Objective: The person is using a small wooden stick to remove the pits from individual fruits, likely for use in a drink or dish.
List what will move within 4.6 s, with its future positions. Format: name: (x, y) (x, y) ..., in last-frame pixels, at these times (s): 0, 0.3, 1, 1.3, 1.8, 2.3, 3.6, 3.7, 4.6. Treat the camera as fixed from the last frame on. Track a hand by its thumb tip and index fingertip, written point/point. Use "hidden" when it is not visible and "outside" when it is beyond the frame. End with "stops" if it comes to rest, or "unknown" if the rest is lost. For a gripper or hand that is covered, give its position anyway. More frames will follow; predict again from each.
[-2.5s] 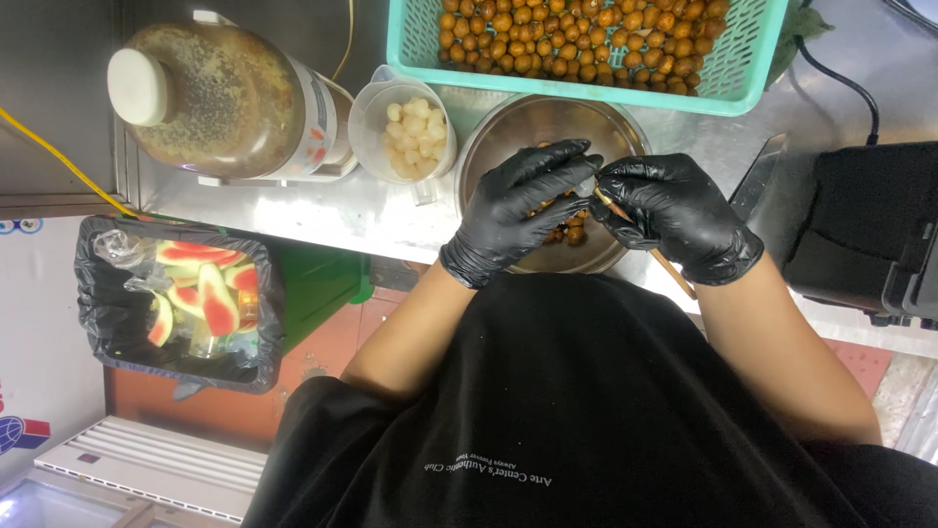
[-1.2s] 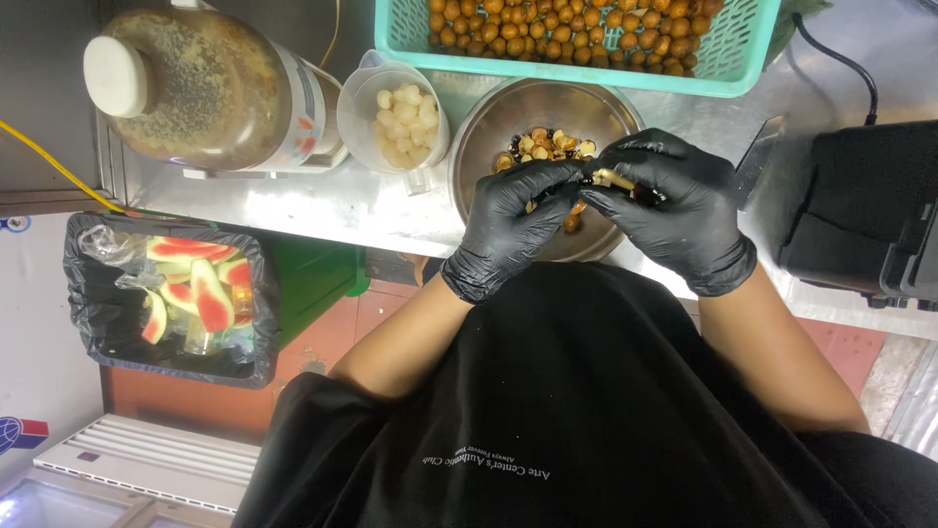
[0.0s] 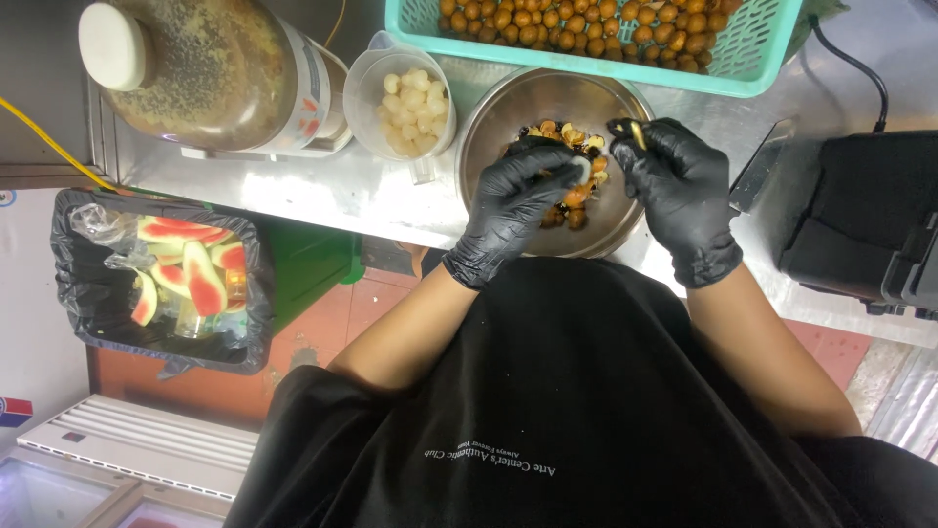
small wooden stick: (639, 139) (621, 196) (684, 42) outside (674, 22) (642, 164) (654, 216) (651, 211) (691, 214)
longan fruit: hidden hidden hidden hidden (641, 28) (602, 150) (609, 183) (606, 178) (604, 172)
left hand: (575, 189)/(581, 165) (563, 173)/(569, 149) (425, 134)/(421, 83) (420, 150)/(407, 116) (520, 168)/(529, 133) (586, 169)/(598, 134) (593, 193)/(606, 154) (590, 192)/(607, 160) (592, 193)/(601, 152)
right hand: (616, 158)/(613, 138) (584, 189)/(587, 155) (659, 60)/(672, 58) (647, 8)/(658, 1) (636, 47)/outside (652, 185)/(645, 142) (616, 210)/(638, 188) (622, 202)/(634, 179) (639, 200)/(642, 180)

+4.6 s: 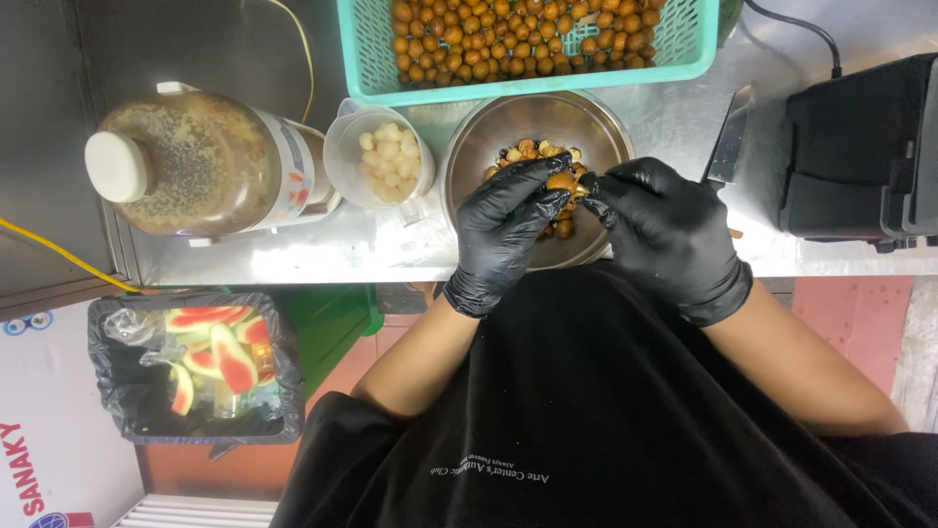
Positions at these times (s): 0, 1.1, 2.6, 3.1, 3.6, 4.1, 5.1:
small wooden stick: (645, 207) (623, 205) (619, 212) (606, 181) (613, 181) (591, 213) (615, 178)
longan fruit: (561, 183) (572, 173) (579, 177) (557, 163) (583, 188) (566, 197) (590, 156)
left hand: (555, 205)/(554, 166) (558, 196)/(565, 151) (562, 185)/(573, 159) (542, 173)/(548, 136) (561, 187)/(568, 167) (550, 182)/(555, 165) (520, 196)/(516, 159)
right hand: (595, 203)/(592, 185) (604, 200)/(605, 177) (599, 206)/(597, 195) (606, 198)/(603, 190) (575, 208)/(585, 169) (572, 218)/(569, 197) (589, 145)/(594, 107)

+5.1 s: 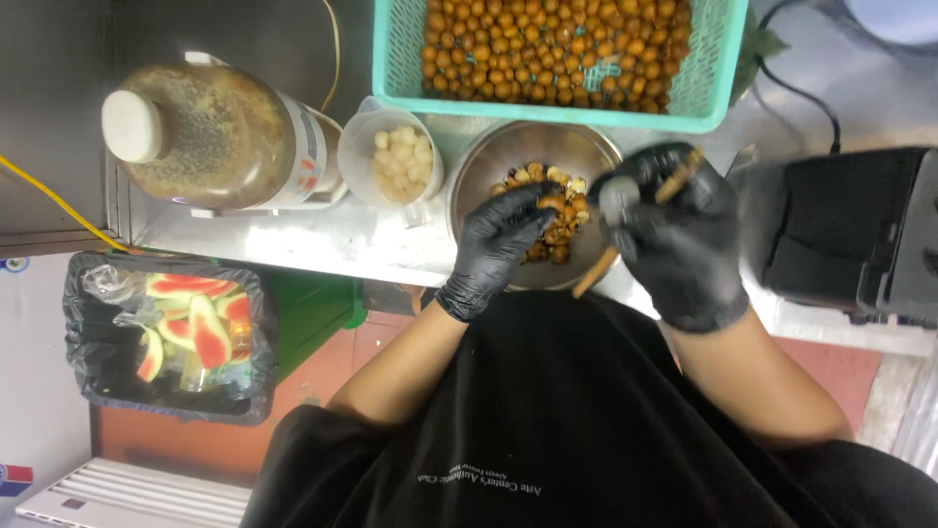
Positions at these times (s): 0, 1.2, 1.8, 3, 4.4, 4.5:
small wooden stick: (639, 220) (693, 213) (673, 210) (604, 232) (613, 269) (627, 264)
longan fruit: hidden hidden hidden (557, 192) (520, 231) (506, 229)
left hand: (541, 221)/(542, 187) (478, 97)/(476, 90) (470, 76)/(471, 75) (556, 211)/(553, 174) (519, 248)/(521, 223) (505, 243)/(505, 221)
right hand: (619, 187)/(629, 153) (684, 216)/(670, 215) (678, 223)/(674, 220) (610, 248)/(607, 227) (624, 284)/(621, 268) (637, 276)/(632, 261)

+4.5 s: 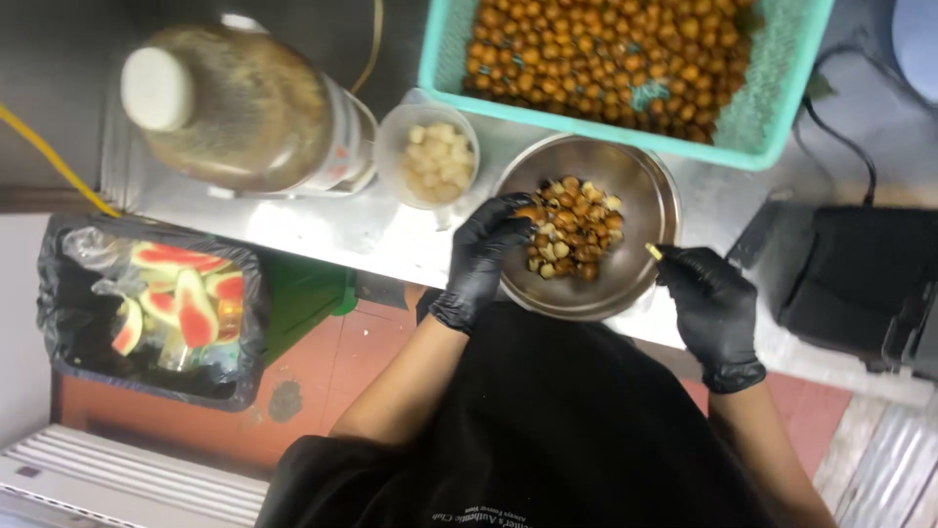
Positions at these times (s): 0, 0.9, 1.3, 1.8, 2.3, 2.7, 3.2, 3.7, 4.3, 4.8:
small wooden stick: (655, 254) (647, 228) (653, 221) (617, 249) (658, 257) (667, 246) (635, 250) (658, 257) (673, 261) (674, 261)
longan fruit: (528, 214) (512, 200) (506, 198) (564, 224) (587, 231) (562, 212) (579, 221) (588, 229) (584, 236) (592, 230)
left hand: (526, 228)/(527, 205) (514, 215)/(514, 187) (505, 212)/(506, 185) (559, 239)/(561, 203) (579, 250)/(584, 220) (562, 229)/(562, 196) (571, 242)/(572, 208) (577, 230)/(586, 208) (571, 242)/(580, 215) (583, 242)/(591, 209)
right hand: (665, 266)/(661, 250) (653, 240)/(652, 222) (658, 236)/(660, 219) (604, 246)/(607, 224) (610, 244)/(606, 227) (642, 211)/(644, 197) (612, 238)/(614, 221) (610, 249)/(612, 222) (623, 251)/(625, 229) (628, 255)/(622, 232)

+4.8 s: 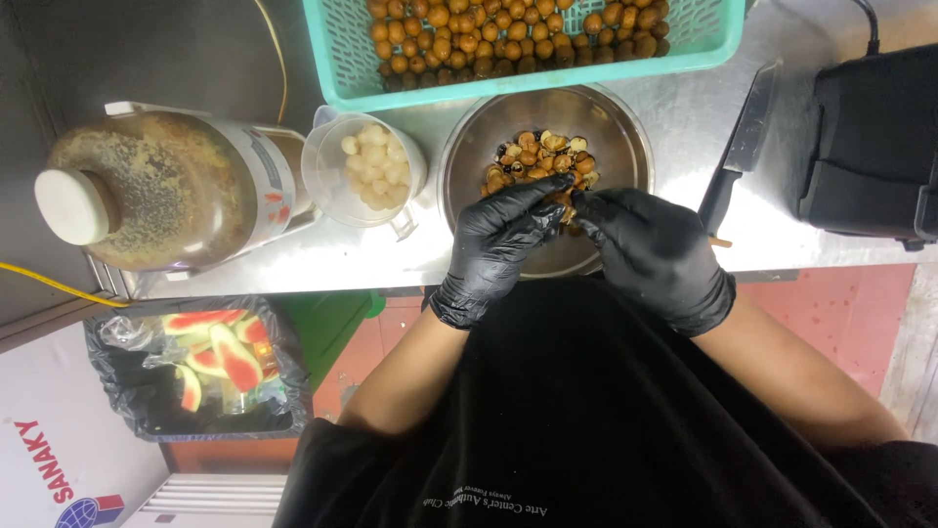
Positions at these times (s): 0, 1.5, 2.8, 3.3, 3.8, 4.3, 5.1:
small wooden stick: (645, 226) (589, 182) (612, 200) (600, 195) (595, 65) (558, 183) (690, 13)
longan fruit: (560, 205) (545, 187) (560, 221) (528, 202) (427, 182) hidden hidden
left hand: (551, 220)/(555, 182) (539, 199)/(542, 167) (553, 222)/(553, 192) (535, 217)/(532, 186) (417, 188)/(413, 161) (396, 177)/(386, 153) (313, 195)/(300, 170)
right hand: (595, 227)/(582, 205) (567, 206)/(565, 188) (580, 216)/(576, 194) (583, 208)/(584, 194) (579, 76)/(585, 70) (532, 190)/(533, 159) (609, 38)/(630, 22)

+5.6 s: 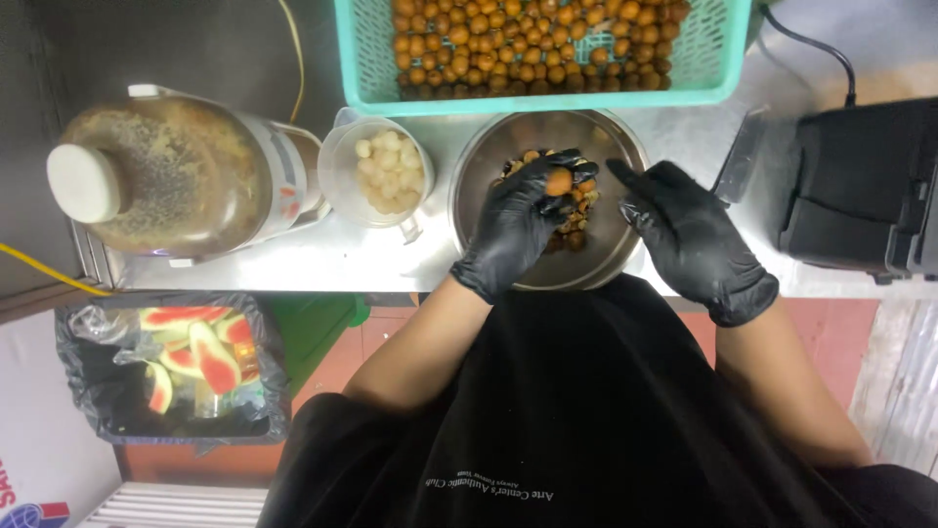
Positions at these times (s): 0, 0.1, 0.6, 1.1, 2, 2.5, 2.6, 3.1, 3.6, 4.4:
small wooden stick: (630, 214) (622, 225) (637, 225) (627, 226) (667, 255) (647, 242) (638, 236) (656, 234) (653, 235) (644, 249)
longan fruit: (558, 182) (551, 182) (573, 190) (562, 193) (582, 202) (577, 212) (579, 217) (576, 208) (576, 210) (584, 203)
left hand: (548, 170)/(571, 157) (539, 161)/(567, 156) (576, 213)/(573, 167) (551, 204)/(559, 174) (575, 225)/(582, 176) (570, 233)/(571, 195) (567, 237)/(571, 201) (573, 232)/(575, 195) (572, 227)/(571, 189) (576, 208)/(592, 178)
right hand: (625, 207)/(611, 164) (626, 238)/(611, 198) (627, 228)/(625, 207) (606, 220)/(606, 197) (609, 228)/(608, 209) (605, 231)/(600, 209) (605, 231)/(599, 215) (612, 220)/(607, 205) (608, 220)/(605, 201) (624, 223)/(610, 213)

